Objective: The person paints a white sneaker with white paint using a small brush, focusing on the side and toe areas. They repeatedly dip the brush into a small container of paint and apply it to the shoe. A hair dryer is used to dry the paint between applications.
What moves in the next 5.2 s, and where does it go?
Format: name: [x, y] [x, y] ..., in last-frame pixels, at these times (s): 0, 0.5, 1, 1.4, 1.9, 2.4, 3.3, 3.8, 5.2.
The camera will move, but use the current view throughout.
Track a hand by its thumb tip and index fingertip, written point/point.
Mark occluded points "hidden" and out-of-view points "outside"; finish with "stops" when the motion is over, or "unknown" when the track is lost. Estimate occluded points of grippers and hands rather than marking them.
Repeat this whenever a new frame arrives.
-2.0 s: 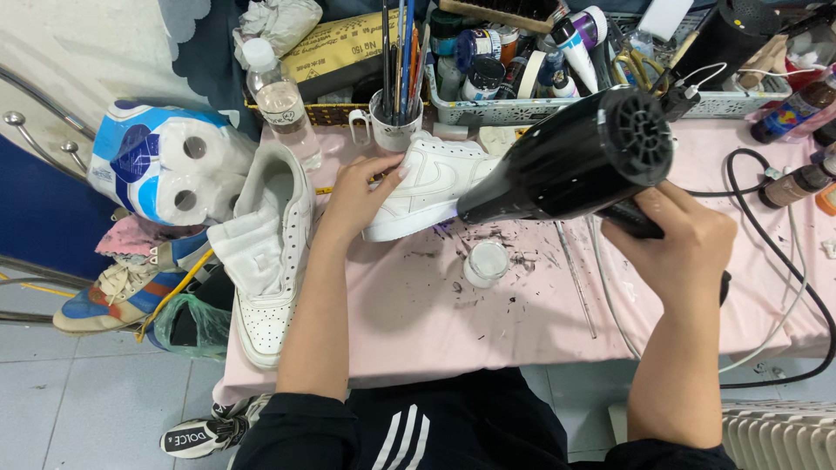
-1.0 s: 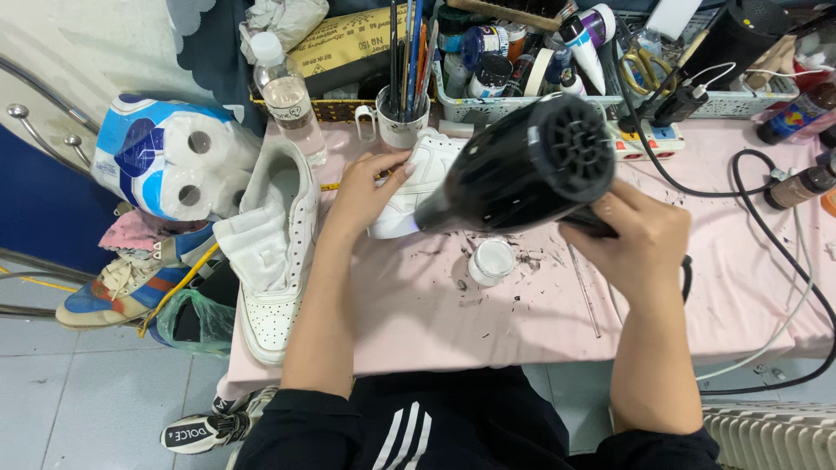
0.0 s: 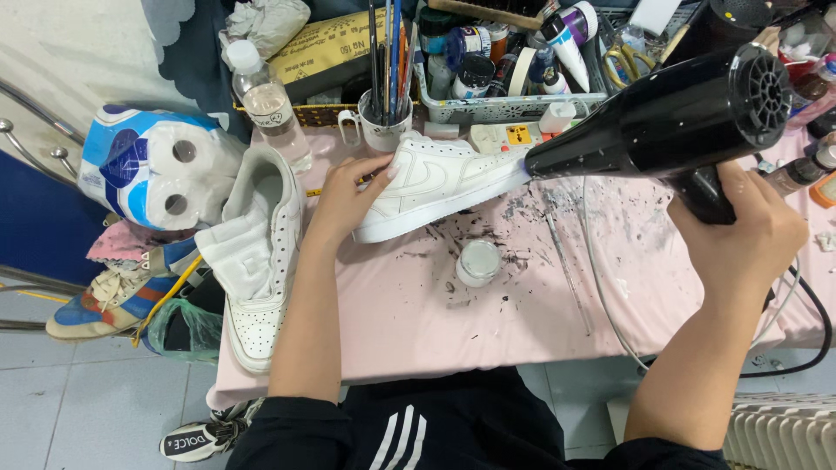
white sneaker: [438, 187] [433, 185] [421, 183] [395, 165] [427, 184] [439, 184] [445, 184] [436, 175] [426, 178]
black hair dryer: [673, 123] [658, 130] [536, 168] [454, 184] [595, 149] [692, 126] [634, 172] stops
thin long-handled paintbrush: [566, 268] [566, 268] [566, 268] [566, 268] [566, 268] [566, 268] [566, 268] [561, 256] [542, 239]
left hand: [393, 174]/[391, 155] [392, 173]/[391, 153] [392, 174]/[390, 154] [390, 175]/[391, 156] [391, 172]/[389, 154] [392, 172]/[391, 154] [410, 186]/[388, 175] [395, 176]/[376, 168] [394, 200]/[366, 163]
right hand: [685, 200]/[710, 170] [666, 203]/[691, 180] [568, 227]/[587, 195] [505, 237]/[516, 199] [622, 216]/[643, 183] [691, 204]/[721, 182] [643, 204]/[673, 202] [549, 254]/[565, 248] [563, 244]/[545, 231]

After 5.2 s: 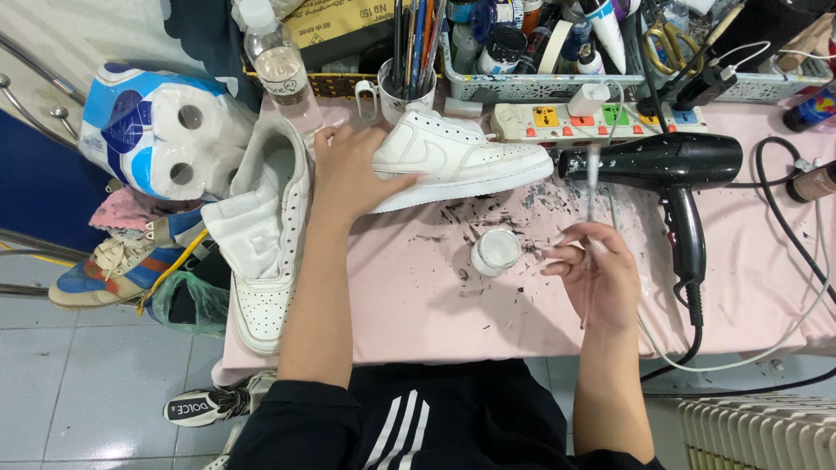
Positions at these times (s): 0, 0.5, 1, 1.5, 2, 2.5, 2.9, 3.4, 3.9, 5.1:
thin long-handled paintbrush: [589, 242] [629, 256] [583, 243] [539, 236] [547, 242] [658, 223] [617, 203] [552, 230] [637, 216] [587, 195]
left hand: [416, 183]/[387, 142] [417, 193]/[390, 143] [417, 197]/[388, 142] [419, 181]/[389, 144] [408, 155]/[390, 140] stops
right hand: [598, 241]/[577, 226] [619, 241]/[587, 209] [559, 236]/[564, 240] [515, 234]/[528, 235] [530, 237]/[540, 240] [663, 196]/[646, 220] [599, 179]/[594, 199] [537, 205]/[538, 218] [629, 190]/[620, 205] [587, 181]/[584, 201]

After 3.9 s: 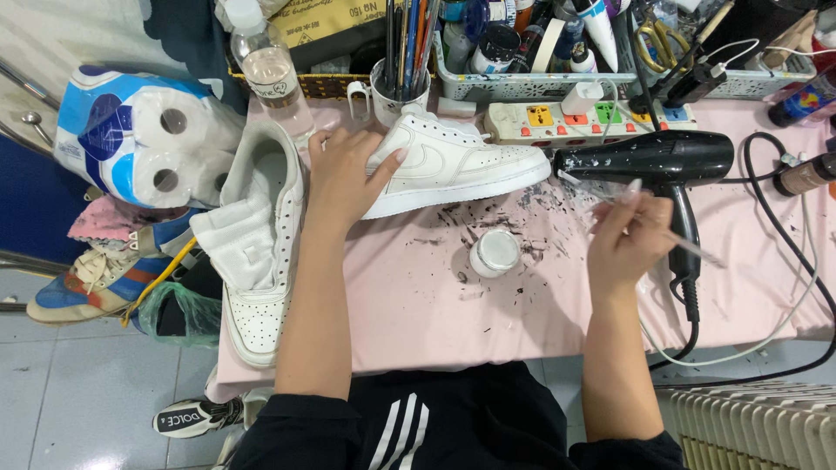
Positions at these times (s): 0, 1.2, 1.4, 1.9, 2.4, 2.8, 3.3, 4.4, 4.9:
thin long-handled paintbrush: [640, 218] [588, 197] [650, 183] [592, 206] [655, 209] [642, 208] [647, 214] [659, 227] [606, 226]
left hand: [403, 155]/[386, 145] [403, 155]/[383, 151] [403, 156]/[385, 149] [403, 154]/[385, 149] [403, 155]/[383, 148] [404, 155]/[383, 147] [401, 155]/[383, 148] [411, 178]/[386, 166] [412, 178]/[386, 169]
right hand: [628, 190]/[619, 205] [586, 182]/[583, 201] [634, 157]/[623, 180] [586, 186]/[579, 203] [642, 186]/[636, 196] [634, 193]/[627, 200] [629, 191]/[627, 206] [645, 205]/[642, 215] [595, 201]/[590, 222]

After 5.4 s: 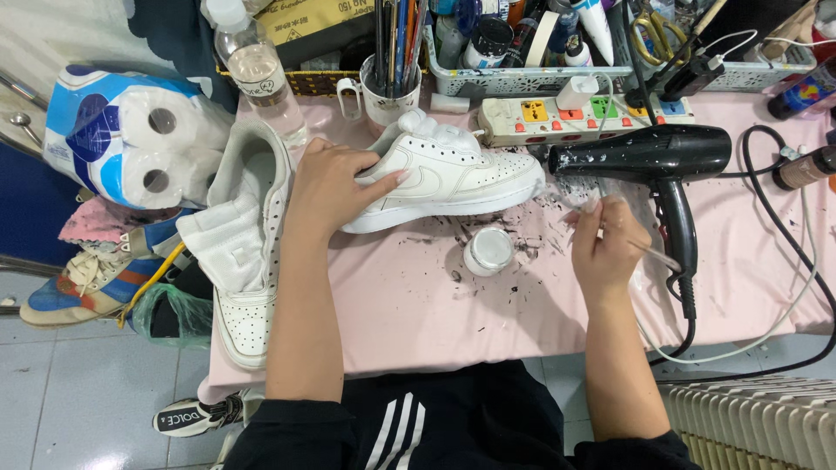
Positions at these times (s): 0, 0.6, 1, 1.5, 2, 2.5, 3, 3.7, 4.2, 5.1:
thin long-handled paintbrush: [607, 228] [638, 222] [561, 258] [613, 244] [512, 241] [616, 257] [540, 235] [582, 254] [580, 248] [565, 253]
right hand: [592, 198]/[592, 212] [629, 200]/[619, 214] [545, 228]/[546, 238] [598, 218]/[586, 225] [492, 221]/[489, 233] [584, 231]/[580, 246] [510, 228]/[523, 233] [569, 233]/[569, 236] [568, 225]/[567, 237] [544, 231]/[548, 240]

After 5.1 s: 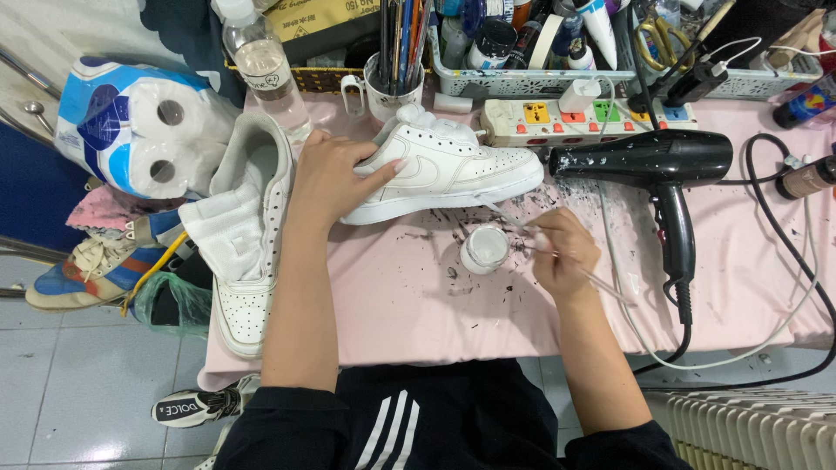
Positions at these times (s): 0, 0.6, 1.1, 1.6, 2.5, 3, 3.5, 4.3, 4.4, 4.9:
thin long-handled paintbrush: [559, 252] [551, 255] [542, 258] [522, 252] [576, 247] [594, 255] [577, 246] [598, 244] [594, 243] [603, 232]
right hand: [539, 229]/[543, 239] [530, 233]/[536, 237] [519, 230]/[530, 243] [501, 231]/[514, 240] [562, 228]/[558, 231] [572, 220]/[567, 228] [569, 224]/[566, 228] [586, 216]/[575, 223] [584, 216]/[577, 226] [596, 211]/[594, 226]

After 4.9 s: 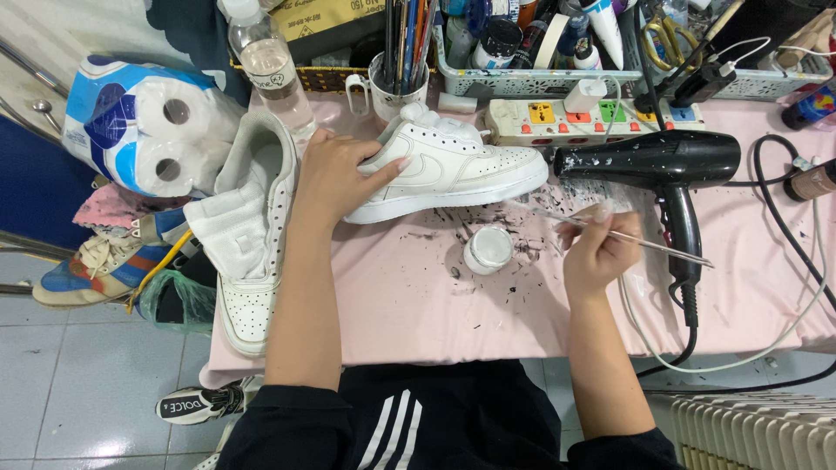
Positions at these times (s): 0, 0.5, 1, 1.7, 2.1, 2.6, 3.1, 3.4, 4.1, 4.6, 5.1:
white sneaker: [445, 168] [446, 168] [446, 169] [446, 170] [446, 166] [441, 168] [437, 177] [437, 183] [444, 158] stops
thin long-handled paintbrush: [609, 232] [613, 233] [616, 232] [632, 230] [653, 232] [621, 236] [640, 226] [644, 183] [558, 217] [580, 201] [565, 185]
left hand: [406, 166]/[378, 158] [406, 167]/[380, 157] [405, 166]/[379, 159] [405, 167]/[377, 161] [405, 163]/[378, 159] [401, 158]/[378, 162] [402, 166]/[375, 186] [403, 183]/[381, 198] [406, 167]/[413, 179] [411, 175]/[415, 186] [412, 175]/[416, 183]
right hand: [602, 211]/[599, 226] [609, 208]/[598, 216] [608, 210]/[597, 217] [625, 206]/[613, 217] [650, 208]/[635, 222] [624, 218]/[617, 228] [637, 202]/[631, 213] [641, 155]/[630, 176] [524, 209]/[528, 224] [554, 188]/[550, 202] [551, 169]/[546, 178]

